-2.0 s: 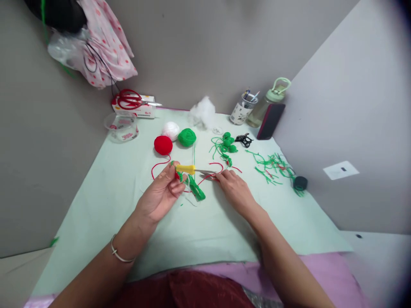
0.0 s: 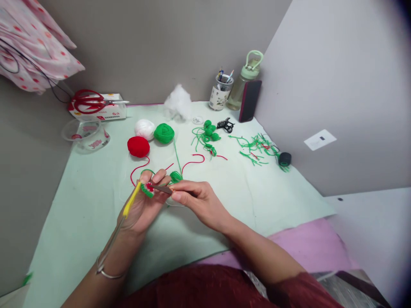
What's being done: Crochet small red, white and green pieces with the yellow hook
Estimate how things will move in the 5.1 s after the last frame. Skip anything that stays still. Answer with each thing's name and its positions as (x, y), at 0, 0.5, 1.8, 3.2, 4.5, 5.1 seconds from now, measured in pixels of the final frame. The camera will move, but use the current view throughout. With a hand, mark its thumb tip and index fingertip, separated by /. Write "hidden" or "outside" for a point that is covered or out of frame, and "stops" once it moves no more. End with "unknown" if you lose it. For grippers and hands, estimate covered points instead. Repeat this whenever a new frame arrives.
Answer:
yellow crochet hook: (131, 201) (196, 188) (214, 172) (218, 183) (218, 208) (206, 210)
small red, white and green crochet piece: (148, 189) (173, 188) (180, 190) (179, 190) (182, 190) hidden
left hand: (151, 181)/(145, 185) (175, 177)/(173, 181) (177, 182)/(183, 176) (178, 186)/(179, 172) (183, 187)/(178, 169) (182, 185)/(182, 168)
right hand: (168, 195)/(162, 198) (182, 198)/(182, 167) (202, 171)/(195, 180) (198, 181)/(189, 183) (191, 197)/(175, 192) (189, 191)/(176, 188)

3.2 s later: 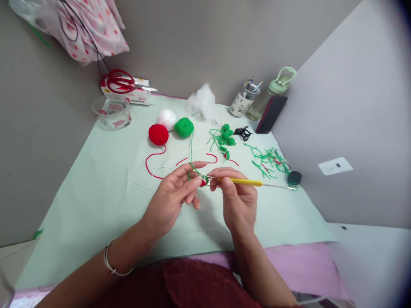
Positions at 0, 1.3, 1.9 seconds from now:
yellow crochet hook: (247, 182) (243, 206) (229, 205)
right hand: (225, 177)/(216, 177) (213, 190)/(203, 182) (212, 185)/(204, 178)

